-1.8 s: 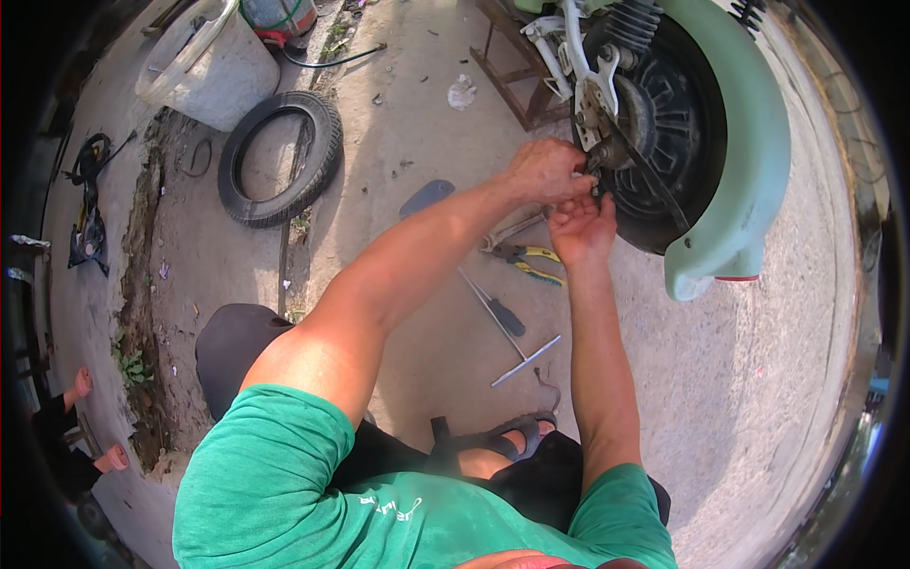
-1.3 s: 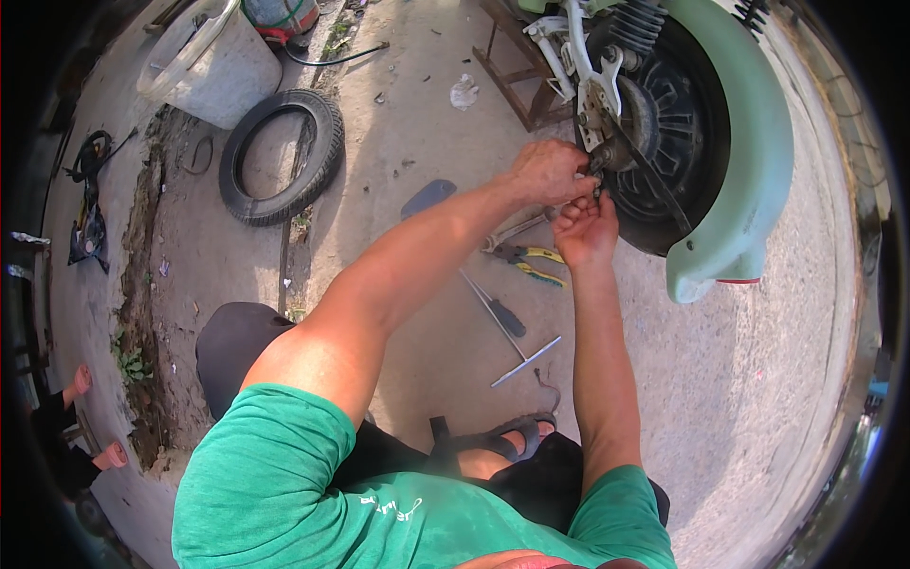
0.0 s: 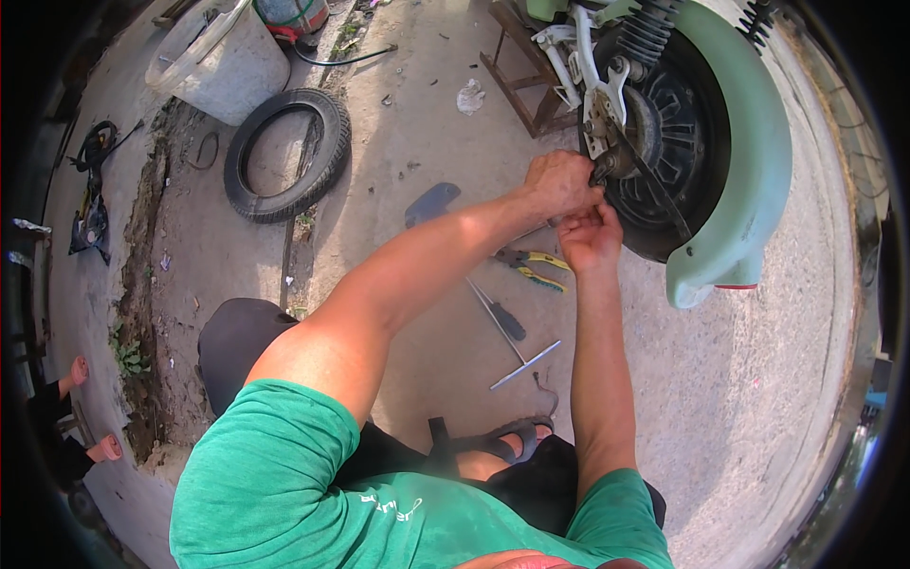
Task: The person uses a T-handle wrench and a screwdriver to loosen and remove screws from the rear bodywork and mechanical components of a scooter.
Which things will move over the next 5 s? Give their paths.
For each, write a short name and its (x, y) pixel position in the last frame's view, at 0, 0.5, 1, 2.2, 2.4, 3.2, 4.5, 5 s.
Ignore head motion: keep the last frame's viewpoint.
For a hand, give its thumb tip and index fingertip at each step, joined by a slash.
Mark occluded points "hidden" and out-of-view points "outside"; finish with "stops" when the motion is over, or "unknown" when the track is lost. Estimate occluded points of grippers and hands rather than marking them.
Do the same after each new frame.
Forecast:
left hand: (598, 193)/(583, 182) (591, 199)/(583, 189) (594, 168)/(598, 174) (578, 150)/(590, 156) (579, 148)/(585, 155) (584, 175)/(584, 177) (391, 112)/(387, 111) (413, 118)/(408, 117)
right hand: (603, 199)/(596, 193) (550, 222)/(549, 223) (507, 223)/(507, 223) (608, 186)/(591, 173) (610, 194)/(592, 183) (612, 193)/(587, 187) (586, 316)/(587, 318) (529, 355)/(534, 345)

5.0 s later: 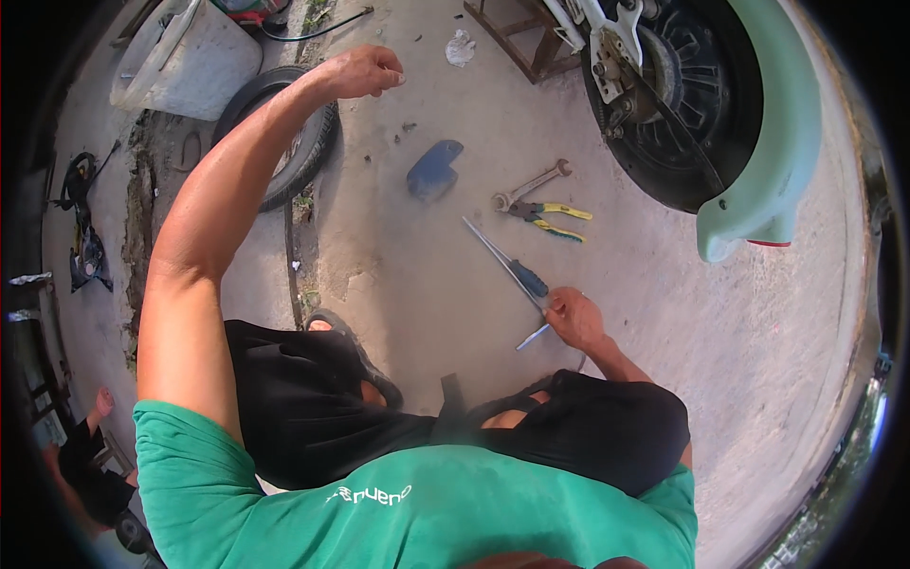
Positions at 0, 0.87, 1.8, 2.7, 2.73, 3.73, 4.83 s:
silver T-handle socket wrench: (510, 272) (510, 272) (522, 288) (721, 322) (722, 322) (721, 301) (806, 136)
left hand: (400, 77)/(395, 78) (433, 123)/(426, 122) (461, 112)/(458, 113) outside outside outside outside
right hand: (551, 311)/(556, 300) (577, 319)/(585, 321) (560, 327)/(566, 324) (744, 329)/(737, 340) (744, 325)/(738, 337) (724, 287)/(725, 291) (801, 127)/(790, 134)

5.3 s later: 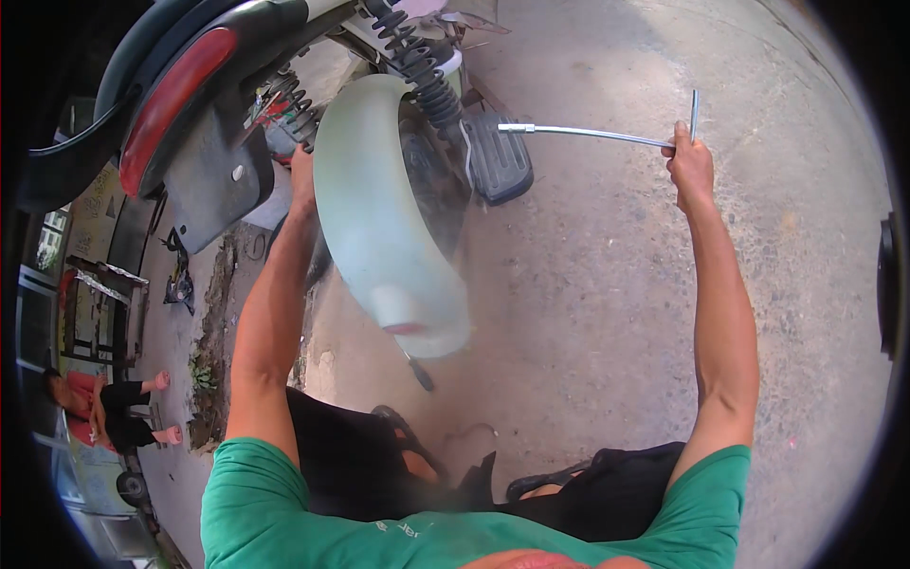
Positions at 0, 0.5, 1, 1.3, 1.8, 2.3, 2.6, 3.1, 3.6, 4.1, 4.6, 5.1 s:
silver T-handle socket wrench: (604, 134) (614, 134) (643, 276) (632, 302) (636, 310) (598, 349) (585, 345) stops
left hand: (331, 140)/(324, 138) (342, 133)/(337, 133) (348, 150)/(345, 144) (345, 243)/(351, 246) (368, 299)/(368, 301) (335, 202)/(337, 205) (311, 318)/(317, 318) (272, 534)/(276, 541) (195, 399)/(204, 402) (193, 397)/(196, 396) (161, 373)/(165, 379) (155, 364)/(156, 370)
right hand: (678, 122)/(668, 145) (691, 140)/(681, 159) (669, 234)/(676, 257) (641, 259)/(651, 279) (640, 268)/(651, 268) (655, 186)/(655, 188) (756, 404)/(756, 413) outside (348, 360)/(351, 370) (275, 115)/(283, 119) (274, 81)/(283, 72) (283, 60)/(294, 57)

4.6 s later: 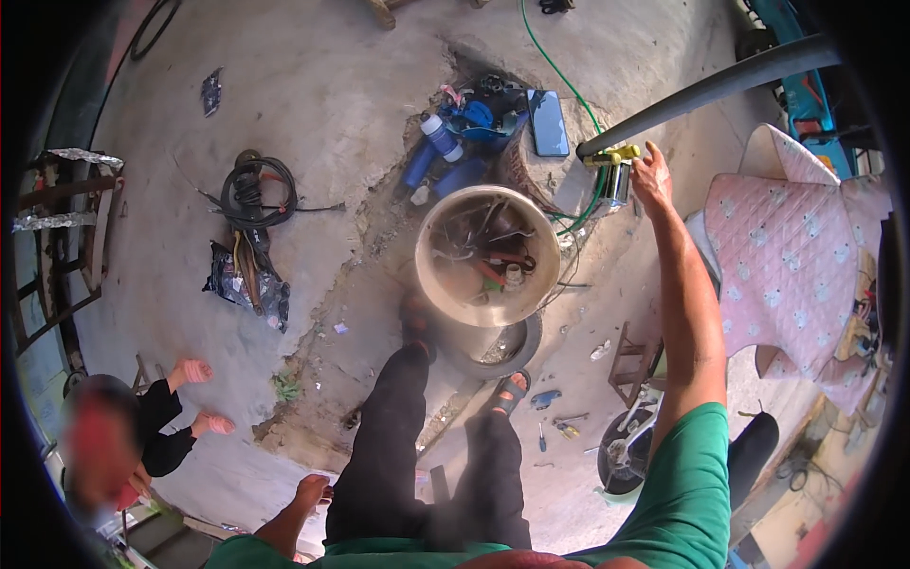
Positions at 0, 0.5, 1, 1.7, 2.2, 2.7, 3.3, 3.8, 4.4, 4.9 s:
yellow-handled screwdriver: (620, 154) (644, 151) (641, 324) (507, 516) (500, 560) (524, 564) outside (634, 537) (676, 453) (682, 448)
left hand: (328, 479)/(330, 479) (318, 477)/(319, 478) (331, 467)/(332, 465) (388, 516)/(388, 514) (397, 534)/(397, 531) (493, 541)/(493, 534) outside (620, 564)/(619, 560) (646, 471)/(645, 467) (653, 465)/(651, 458)
right hand: (637, 160)/(648, 145) (671, 147)/(674, 144) (645, 363)/(638, 353) (509, 542)/(504, 535) outside outside outside (632, 550)/(630, 541) (678, 456)/(675, 449) (686, 446)/(685, 439)

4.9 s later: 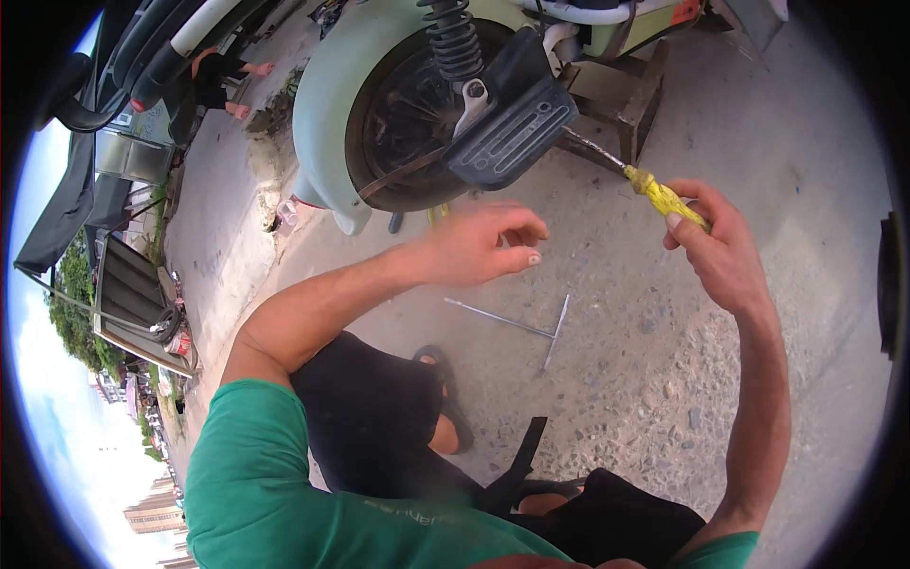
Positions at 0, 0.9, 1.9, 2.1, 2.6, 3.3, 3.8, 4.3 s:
dark-handled screwdriver: (397, 220) (397, 220) (397, 220) (446, 265) (575, 247) (590, 181) (569, 177) (573, 179)
yellow-handled screwdriver: (641, 181) (592, 247) (584, 326) (578, 318) (557, 291) (518, 245) stops
left hand: (529, 268)/(535, 249) (455, 296)/(456, 292) (424, 287)/(426, 278) (436, 303)/(438, 293) (519, 308)/(533, 294) (482, 143)/(516, 154) (490, 149)/(520, 155) (488, 147)/(519, 158)
right hand: (676, 227)/(669, 205) (617, 281)/(613, 250) (602, 344)/(598, 327) (595, 337)/(596, 319) (542, 261)/(543, 262) (575, 210)/(552, 163) (548, 194)/(526, 161) (546, 198)/(544, 170)

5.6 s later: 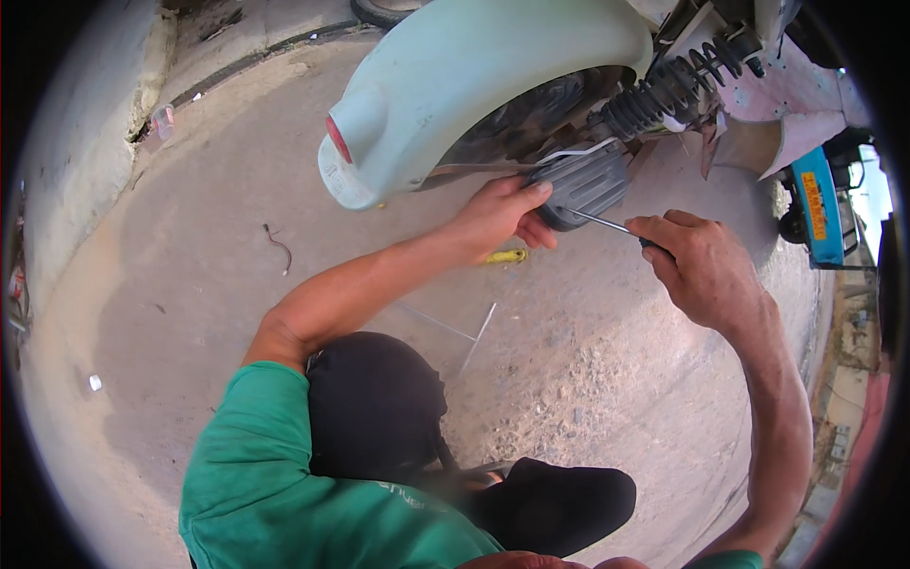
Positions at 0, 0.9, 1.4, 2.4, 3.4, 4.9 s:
dark-handled screwdriver: (634, 233) (590, 268) (585, 277) (607, 259) (621, 250) (666, 209)
left hand: (544, 184)/(553, 195) (537, 173)/(553, 187) (534, 172)/(545, 187) (535, 178)/(546, 193) (552, 217)/(546, 201) (548, 179)/(556, 189)
right hand: (653, 249)/(642, 227) (594, 293)/(600, 261) (594, 306)/(601, 264) (630, 292)/(619, 264) (619, 280)/(627, 250) (681, 224)/(675, 203)

